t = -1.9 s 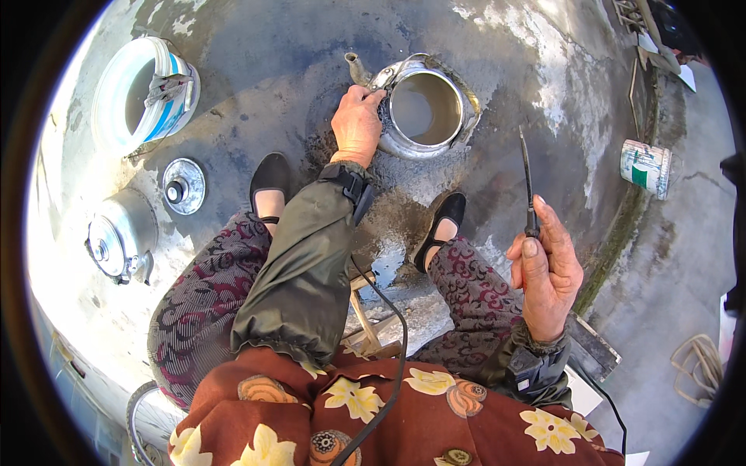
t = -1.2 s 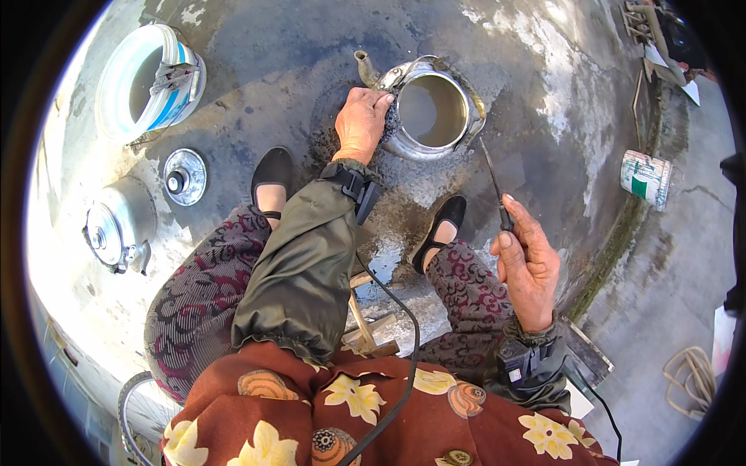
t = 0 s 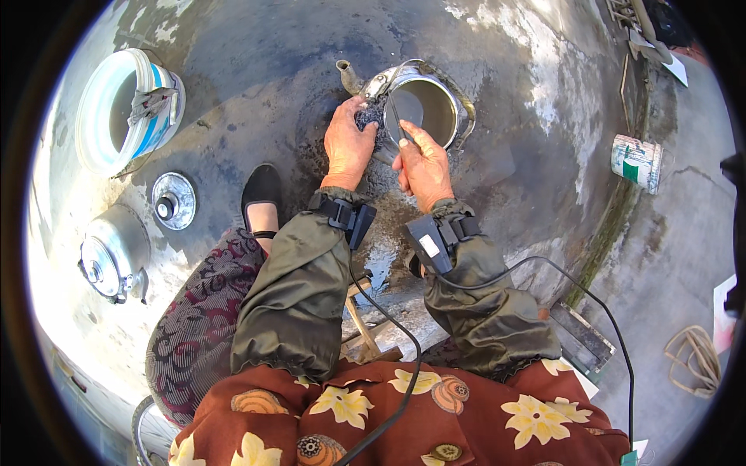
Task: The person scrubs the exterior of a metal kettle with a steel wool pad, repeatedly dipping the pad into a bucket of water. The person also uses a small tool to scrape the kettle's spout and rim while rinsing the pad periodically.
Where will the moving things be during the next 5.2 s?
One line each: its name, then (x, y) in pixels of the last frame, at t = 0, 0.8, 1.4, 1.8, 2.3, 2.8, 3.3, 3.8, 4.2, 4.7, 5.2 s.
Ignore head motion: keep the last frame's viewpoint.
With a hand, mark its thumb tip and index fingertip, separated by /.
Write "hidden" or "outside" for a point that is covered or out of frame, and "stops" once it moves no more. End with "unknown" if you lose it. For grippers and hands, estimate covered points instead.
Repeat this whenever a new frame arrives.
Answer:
steel wool pad: (369, 116) (362, 128) (359, 123) (367, 118) (363, 116) (369, 108) (354, 126) (360, 112) (359, 120) (358, 121) (365, 110)
red-handled screwdriver: (403, 140) (373, 155) (367, 140) (374, 145) (370, 146) (378, 121) (363, 139) (374, 121) (369, 133) (372, 140) (434, 156)
left hand: (373, 124)/(364, 104) (364, 127)/(364, 113) (362, 119)/(365, 106) (368, 115)/(367, 102) (368, 110)/(367, 98) (370, 109)/(371, 97) (359, 120)/(360, 109) (365, 114)/(361, 96) (360, 119)/(356, 105) (357, 121)/(354, 107) (371, 106)/(365, 97)
right hand: (402, 146)/(400, 125) (366, 164)/(378, 142) (362, 148)/(375, 127) (368, 160)/(381, 138) (367, 154)/(377, 131) (370, 138)/(384, 117) (360, 150)/(372, 129) (368, 134)/(379, 112) (363, 150)/(373, 127) (367, 152)/(373, 129) (431, 172)/(424, 146)

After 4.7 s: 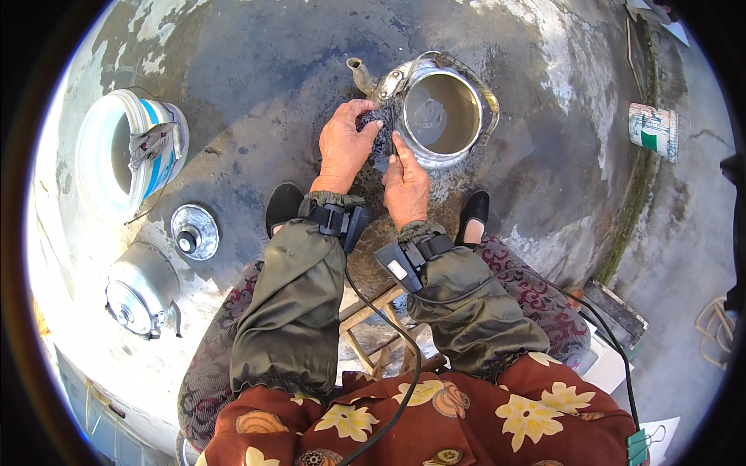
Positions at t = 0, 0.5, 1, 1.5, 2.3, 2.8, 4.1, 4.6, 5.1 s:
steel wool pad: (377, 127) (383, 115) (386, 121) (384, 120) (389, 119) (391, 117) (392, 119) (384, 121) (396, 110)
red-handled screwdriver: (394, 144) (466, 159) (409, 140) (415, 140) (406, 135) (409, 131) (406, 127) (404, 137) (404, 128)
left hand: (376, 127)/(370, 112) (389, 110)/(380, 101) (387, 121)/(380, 104) (380, 117)/(376, 105) (382, 119)/(384, 106) (385, 118)/(385, 104) (384, 123)/(385, 109) (380, 120)/(381, 108) (387, 111)/(392, 101)
right hand: (391, 158)/(393, 133) (465, 178)/(453, 150) (415, 157)/(408, 132) (419, 155)/(414, 131) (405, 151)/(405, 126) (414, 147)/(411, 127) (401, 143)/(403, 121) (407, 157)/(406, 134) (404, 147)/(407, 123)

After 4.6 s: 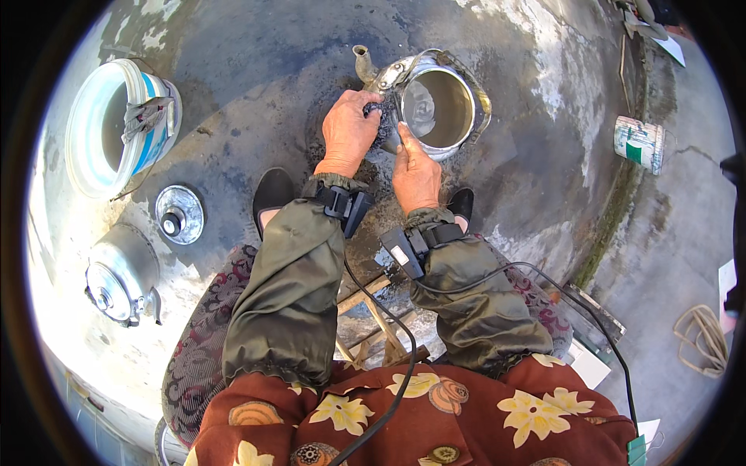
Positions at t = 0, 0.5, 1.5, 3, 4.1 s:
steel wool pad: (380, 113) (393, 103) (394, 107) (109, 137) (80, 125)
red-handled screwdriver: (399, 129) (400, 121) (399, 114) (582, 214) (594, 213)
open metal kettle: (434, 108) (434, 108) (435, 105) (455, 115) (455, 115)
left hand: (375, 112)/(378, 100) (384, 104)/(390, 94) (382, 106)/(393, 99) (105, 123)/(106, 115) (83, 114)/(97, 88)
right hand: (399, 150)/(400, 127) (398, 139)/(403, 116) (392, 130)/(397, 109) (587, 219)/(588, 189) (599, 222)/(597, 181)

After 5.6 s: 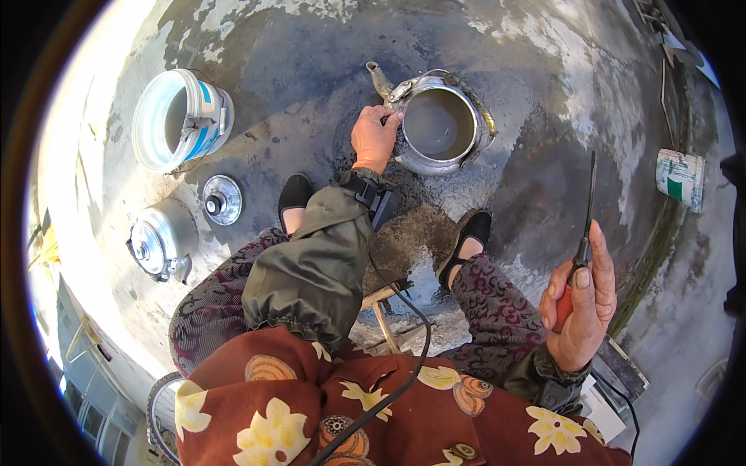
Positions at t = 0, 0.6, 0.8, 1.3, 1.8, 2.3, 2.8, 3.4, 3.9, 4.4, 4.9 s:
steel wool pad: (389, 120) (387, 112) (389, 114) (399, 145) (398, 116) hidden hidden hidden (400, 111) stops
red-handled screwdriver: (582, 254) (576, 247) (573, 245) (569, 243) (566, 245) (560, 244) (550, 247) (544, 247) (450, 160) (427, 89) (431, 83)
left hand: (399, 116)/(388, 115) (391, 107)/(385, 105) (387, 94)/(381, 94) (399, 130)/(395, 128) (398, 115)/(396, 111) (396, 119)/(403, 109) (395, 120)/(405, 104) (391, 123)/(406, 103) (395, 109)/(394, 99) (399, 110)/(396, 103) (401, 110)/(400, 102)
right hand: (583, 272)/(591, 224) (575, 265)/(583, 221) (573, 263)/(581, 219) (569, 261)/(578, 217) (567, 262)/(575, 218) (559, 261)/(566, 216) (549, 266)/(556, 220) (544, 267)/(550, 219) (454, 176)/(449, 145) (447, 95)/(432, 88) (460, 79)/(437, 78)

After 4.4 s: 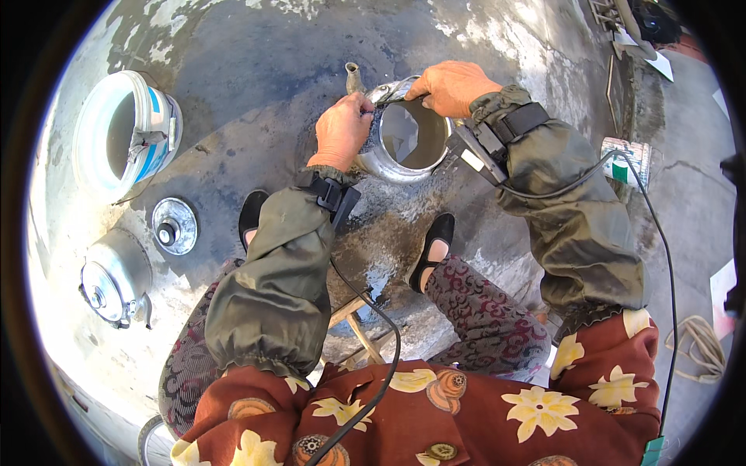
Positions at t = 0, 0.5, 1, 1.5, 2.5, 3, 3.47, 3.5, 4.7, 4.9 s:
steel wool pad: (369, 114) (368, 117) (374, 116) (358, 128) (344, 141) (354, 140) (344, 137) (342, 138) (366, 137) (372, 130)
red-handled screwdriver: (406, 97) (408, 91) (428, 80) (420, 93) (396, 98) (407, 95) (400, 99) (400, 98) (398, 121) (394, 115)
left hand: (369, 117)/(366, 110) (373, 117)/(372, 110) (374, 122)/(378, 112) (361, 127)/(363, 113) (344, 134)/(344, 120) (347, 139)/(349, 124) (343, 132)/(345, 120) (342, 133)/(344, 120) (371, 150)/(359, 125) (369, 140)/(365, 117)
right hand: (427, 104)/(409, 96) (439, 88)/(414, 85) (451, 82)/(429, 77) (439, 98)/(415, 92) (425, 93)/(403, 89) (435, 96)/(415, 91) (429, 90)/(409, 87) (431, 89)/(412, 86) (430, 130)/(409, 120) (421, 127)/(405, 115)

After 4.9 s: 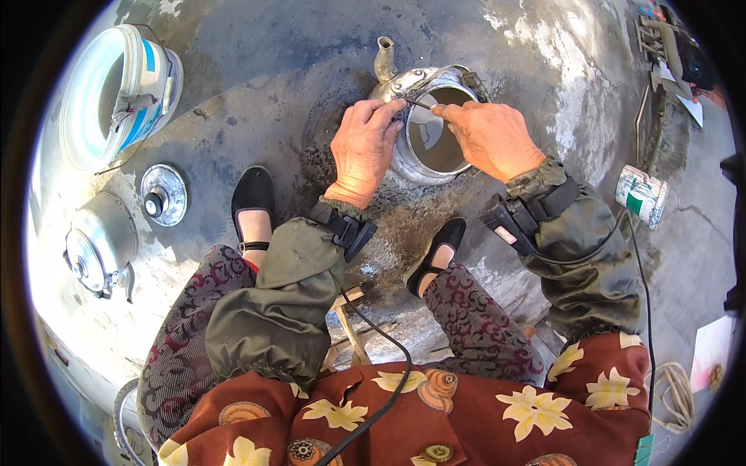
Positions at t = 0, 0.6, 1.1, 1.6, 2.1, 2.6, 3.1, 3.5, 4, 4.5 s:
steel wool pad: (397, 119) (388, 86) (385, 117) (386, 118) (391, 111) (379, 115) (372, 103) (387, 122) (410, 173) (427, 233)
red-handled screwdriver: (428, 107) (542, 281) (566, 332) (567, 327) (556, 313) (550, 306) (547, 296) (548, 307) (579, 314) (562, 252)
open metal kettle: (434, 128) (439, 128) (439, 129) (437, 128) (438, 129) (437, 127) (436, 127) (437, 131) (425, 123) (445, 147)
left hand: (392, 129)/(392, 102) (388, 88)/(395, 67) (382, 129)/(393, 100) (381, 152)/(394, 116) (383, 148)/(400, 116) (384, 120)/(383, 101) (371, 111)/(372, 90) (400, 151)/(396, 125) (417, 180)/(402, 156) (430, 235)/(433, 201)
right hand: (456, 127)/(440, 110) (544, 299)/(548, 267) (559, 345)/(578, 314) (561, 343)/(575, 311) (549, 330)/(560, 301) (544, 319)/(555, 290) (542, 313)/(551, 282) (541, 323)/(553, 292) (571, 326)/(586, 302) (556, 265)/(563, 241)

